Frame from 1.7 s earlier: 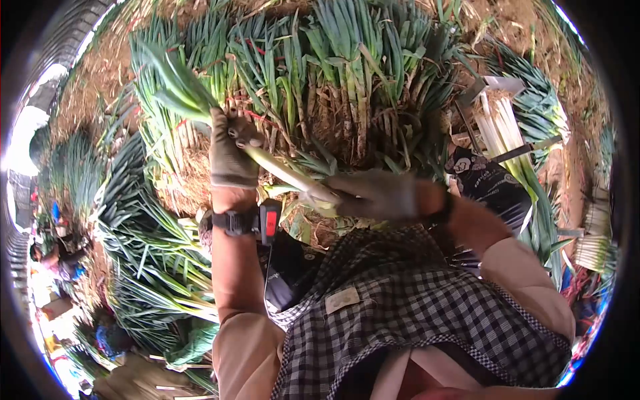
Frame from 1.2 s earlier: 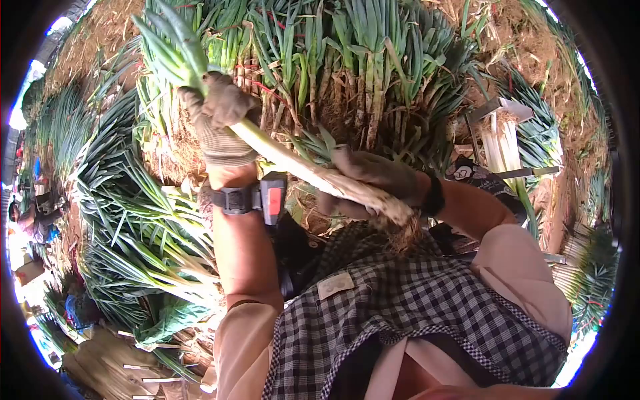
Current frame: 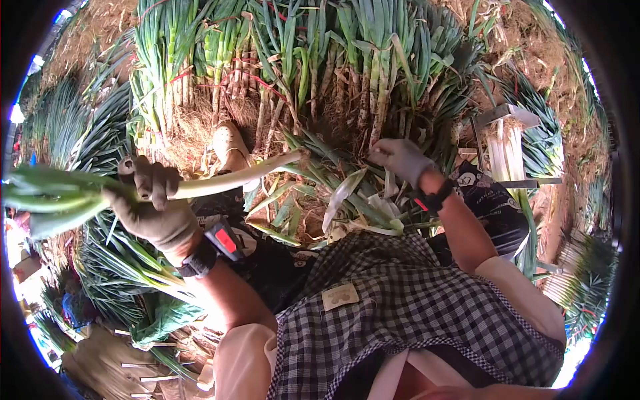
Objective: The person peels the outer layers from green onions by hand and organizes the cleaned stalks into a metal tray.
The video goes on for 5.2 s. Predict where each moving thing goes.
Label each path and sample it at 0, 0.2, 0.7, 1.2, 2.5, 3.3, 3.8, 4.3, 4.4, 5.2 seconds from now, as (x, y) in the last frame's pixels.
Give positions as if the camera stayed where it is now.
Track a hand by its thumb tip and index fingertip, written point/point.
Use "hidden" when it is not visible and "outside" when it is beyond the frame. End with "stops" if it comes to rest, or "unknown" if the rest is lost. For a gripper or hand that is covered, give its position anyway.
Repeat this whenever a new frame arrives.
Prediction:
green onion: (140, 190) (150, 190) (150, 152) (143, 165) (202, 119) (200, 135) (178, 151) (223, 136) (221, 137) (214, 144)
green onion: (290, 100) (290, 100) (285, 89) (289, 49) (294, 118) (260, 133) (230, 137) (286, 156) (281, 153) (271, 166)
left hand: (106, 189)/(128, 169) (124, 182)/(144, 166) (155, 142)/(179, 138) (162, 145)/(180, 141) (234, 106)/(224, 104) (247, 132)/(248, 123) (205, 130)/(215, 126) (266, 139)/(277, 144) (259, 137)/(271, 141) (239, 151)/(256, 126)
right hand: (372, 157)/(372, 150) (327, 141)/(329, 134) (251, 121)/(255, 124) (307, 68)/(302, 79) (299, 136)/(312, 131) (281, 142)/(285, 130) (388, 176)/(394, 159) (317, 182)/(322, 174) (321, 178)/(328, 174) (306, 183)/(299, 183)

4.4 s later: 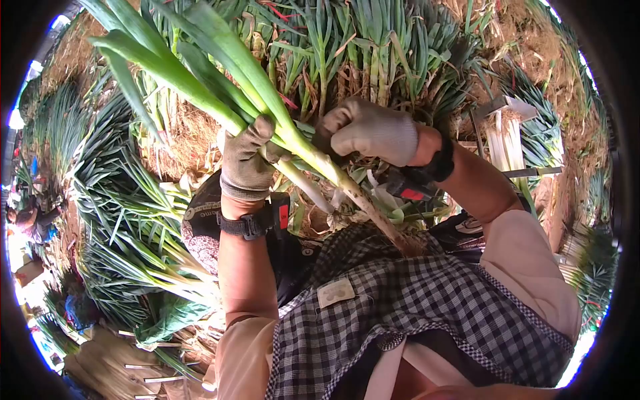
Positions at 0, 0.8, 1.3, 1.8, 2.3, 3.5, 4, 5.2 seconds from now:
green onion: (232, 122) (226, 127) (210, 124) (210, 129) (207, 131) (253, 125) (263, 124) (219, 123)
green onion: (290, 137) (281, 148) (283, 133) (277, 122) (278, 122) (319, 144) (326, 147) (265, 119)
left hand: (269, 121)/(280, 126) (252, 131)/(266, 111) (255, 126)/(254, 112) (250, 110)/(248, 102) (251, 109)/(247, 103) (297, 138)/(302, 131) (304, 131)/(308, 129) (254, 117)/(261, 105)
right hand: (328, 160)/(334, 157) (314, 163)/(307, 165) (344, 157)/(349, 150) (315, 130)/(302, 123) (297, 125)/(296, 119) (357, 170)/(356, 173) (414, 188)/(421, 180) (356, 160)/(361, 164)

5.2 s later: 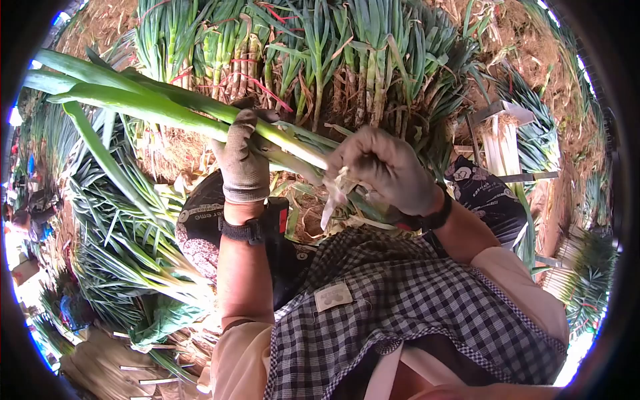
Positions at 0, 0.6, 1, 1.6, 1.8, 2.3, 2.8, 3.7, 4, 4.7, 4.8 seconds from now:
green onion: (212, 128) (198, 141) (199, 130) (185, 137) (148, 155) (170, 140) (145, 169) (203, 141) (203, 144) (241, 129) (247, 126)
green onion: (258, 125) (252, 126) (244, 132) (235, 142) (188, 144) (218, 144) (192, 155) (221, 135) (222, 137) (260, 129) (268, 127)
green onion: (320, 77) (320, 77) (320, 77) (320, 77) (320, 77) (320, 77) (320, 77) (318, 71) (312, 65) (295, 132) (303, 136)
left hand: (247, 122)/(254, 110) (223, 127)/(239, 96) (222, 113)/(226, 105) (203, 116)/(203, 116) (167, 129)/(176, 116) (184, 125)/(206, 97) (160, 142)/(166, 125) (238, 128)/(234, 135) (235, 130)/(230, 129) (280, 140)/(280, 125) (284, 142)/(286, 128)
right hand: (350, 168)/(354, 172) (301, 126)/(306, 126) (351, 189)/(346, 184) (420, 221)/(425, 215) (446, 233)/(448, 222) (330, 216)/(327, 211) (421, 202)/(424, 170) (312, 88)/(315, 93) (307, 75)/(317, 73) (332, 188)/(332, 178) (327, 168)/(317, 165)

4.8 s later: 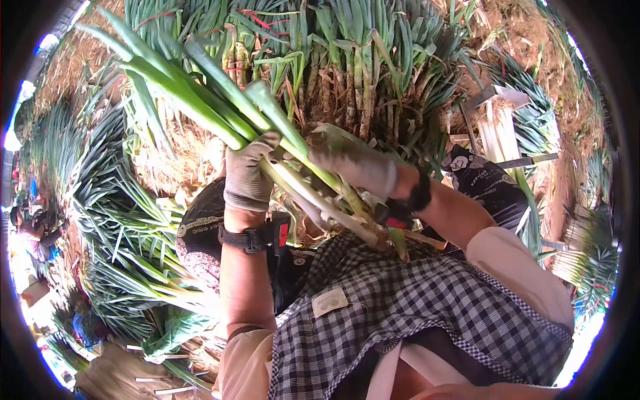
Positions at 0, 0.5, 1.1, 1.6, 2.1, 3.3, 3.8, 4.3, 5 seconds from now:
green onion: (232, 138) (248, 136) (268, 135) (262, 140) (241, 131) (200, 138) (201, 135) (200, 139) (113, 189)
green onion: (252, 137) (267, 139) (284, 136) (277, 140) (258, 127) (211, 133) (212, 130) (212, 132) (117, 170)
green onion: (285, 143) (299, 154) (313, 150) (303, 152) (287, 138) (246, 128) (245, 128) (238, 127) (129, 141)
left hand: (270, 150)/(270, 136) (285, 147)/(286, 137) (299, 140)/(298, 134) (293, 149)/(292, 142) (276, 135)/(281, 133) (224, 125)/(227, 127) (223, 126)/(224, 125) (219, 123)/(223, 117) (111, 148)/(115, 143)
right hand: (312, 172)/(304, 169) (357, 213)/(356, 205) (330, 164)/(339, 155) (393, 189)/(405, 177) (338, 190)/(326, 205) (386, 197)/(391, 168) (370, 204)/(364, 197) (378, 197)/(374, 189) (434, 190)/(431, 181)

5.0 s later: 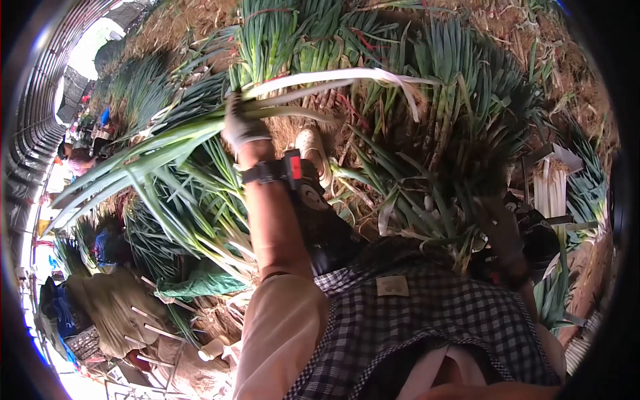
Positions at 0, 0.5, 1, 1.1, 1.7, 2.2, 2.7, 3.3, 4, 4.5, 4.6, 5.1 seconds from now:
green onion: (220, 125) (150, 159) (334, 95) (393, 103) (532, 121) (487, 133) (470, 128) (473, 122) (545, 91) (604, 243) (605, 253) (558, 241)
green onion: (230, 112) (163, 143) (327, 79) (389, 90) (526, 110) (479, 121) (464, 118) (465, 110) (537, 82) (605, 241) (606, 251) (555, 240)
green onion: (248, 95) (175, 132) (337, 77) (398, 89) (521, 100) (506, 114) (458, 101) (458, 101) (528, 73) (602, 240) (603, 250) (551, 240)
left hand: (232, 93)/(235, 91) (153, 128)/(159, 119) (330, 68)/(337, 58) (379, 73)/(386, 67) (537, 142)/(533, 132) unknown
right hand: (480, 210)/(479, 202) (458, 208)/(458, 202) (412, 151)/(412, 103) (446, 114)/(428, 86) (548, 99)/(538, 88) (502, 119)/(491, 106) (479, 113)/(476, 119) (484, 122)/(475, 128) (549, 126)/(561, 104) unknown

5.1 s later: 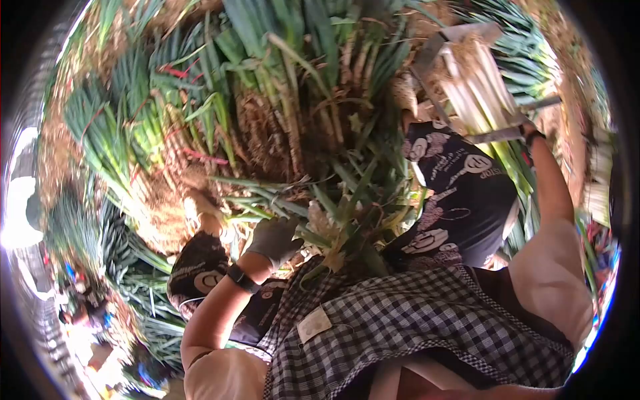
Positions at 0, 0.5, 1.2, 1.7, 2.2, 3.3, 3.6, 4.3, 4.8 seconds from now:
green onion: (508, 128) (474, 136) hidden hidden hidden hidden hidden hidden hidden
green onion: (503, 128) (468, 138) hidden hidden hidden hidden hidden hidden hidden
green onion: (498, 130) (462, 141) hidden hidden hidden hidden hidden hidden hidden
green onion: (222, 125) (222, 125) (235, 145) (232, 138) (241, 199) (226, 172) (248, 136) (228, 175) (234, 186)
left hand: (295, 241)/(291, 222) (162, 204)/(158, 193) (134, 253)/(135, 244) (132, 254)/(137, 244) (203, 223)/(217, 215) (229, 242)/(230, 236) (247, 244)/(247, 245) (212, 257)/(235, 244) (232, 292)/(222, 239)
right hand: (498, 106)/(511, 97) (501, 94)/(497, 57) (215, 198)/(232, 194) (211, 162)/(215, 165) (268, 270)/(278, 259) (186, 232)/(192, 220) (208, 174)/(213, 170) (181, 253)/(181, 238) (218, 246)/(194, 241)

